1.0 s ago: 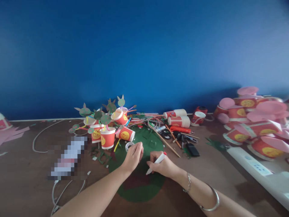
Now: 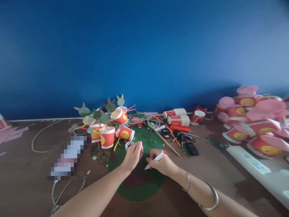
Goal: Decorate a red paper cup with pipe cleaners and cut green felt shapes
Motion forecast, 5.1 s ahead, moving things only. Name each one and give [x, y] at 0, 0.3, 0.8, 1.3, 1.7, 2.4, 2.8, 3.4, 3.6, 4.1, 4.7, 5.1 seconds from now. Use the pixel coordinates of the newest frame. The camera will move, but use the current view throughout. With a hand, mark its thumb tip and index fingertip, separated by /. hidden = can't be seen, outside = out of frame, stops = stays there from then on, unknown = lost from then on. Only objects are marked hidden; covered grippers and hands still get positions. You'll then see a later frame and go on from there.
right hand: [147, 159]/[153, 163] [147, 157]/[153, 162] [148, 155]/[153, 160] [148, 155]/[154, 160] [148, 155]/[154, 160] [148, 155]/[154, 160] [149, 156]/[154, 160] [151, 157]/[155, 161] [151, 158]/[155, 161] [150, 160]/[155, 163] stops

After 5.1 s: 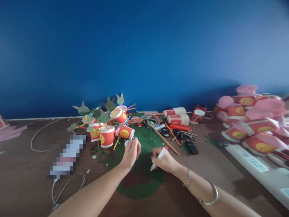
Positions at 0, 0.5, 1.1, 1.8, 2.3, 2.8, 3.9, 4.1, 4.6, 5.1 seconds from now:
right hand: [152, 159]/[157, 160] [151, 157]/[156, 159] [152, 152]/[157, 156] [151, 151]/[157, 156] [152, 152]/[157, 156] [154, 154]/[159, 156] [154, 159]/[158, 160] [155, 159]/[158, 160] [154, 159]/[158, 161] [153, 157]/[158, 159]

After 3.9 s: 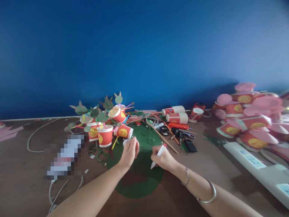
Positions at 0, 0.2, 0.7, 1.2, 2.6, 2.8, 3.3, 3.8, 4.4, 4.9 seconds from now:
right hand: [153, 157]/[157, 158] [153, 158]/[157, 158] [153, 158]/[156, 159] [152, 156]/[156, 158] [149, 154]/[155, 158] [147, 159]/[153, 160] [147, 162]/[152, 163] [147, 161]/[152, 163] [147, 157]/[153, 160] [148, 157]/[153, 160]

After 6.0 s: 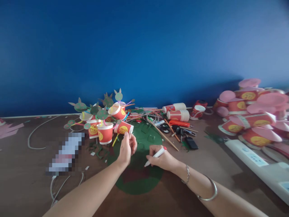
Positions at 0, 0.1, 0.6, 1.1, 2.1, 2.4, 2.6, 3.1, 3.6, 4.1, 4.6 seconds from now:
white marker with red end: [155, 157] [155, 157] [156, 154] [156, 154] [161, 141] [159, 144] [155, 145] [152, 149] [154, 152] stops
left hand: [127, 132]/[134, 144] [127, 132]/[134, 144] [127, 132]/[134, 144] [128, 132]/[134, 145] [161, 190]/[154, 187] [132, 155]/[131, 157] [129, 150]/[127, 151] [128, 146]/[126, 149] stops
right hand: [147, 158]/[152, 159] [147, 158]/[152, 159] [147, 154]/[153, 157] [148, 154]/[154, 157] [155, 136]/[159, 142] [152, 139]/[156, 146] [148, 142]/[152, 146] [145, 145]/[149, 152] [147, 150]/[153, 153] [147, 151]/[153, 154] [146, 152]/[153, 154]

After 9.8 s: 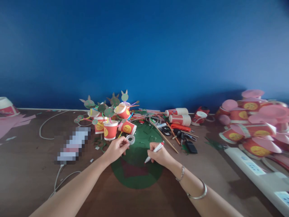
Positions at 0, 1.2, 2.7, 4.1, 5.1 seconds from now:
left hand: [130, 144]/[127, 146] [130, 144]/[127, 146] [140, 154]/[148, 147] [140, 152]/[147, 147] [140, 151]/[147, 148]
right hand: [149, 153]/[153, 154] [149, 154]/[153, 154] [148, 145]/[152, 151] [147, 151]/[152, 154] [147, 153]/[152, 155]

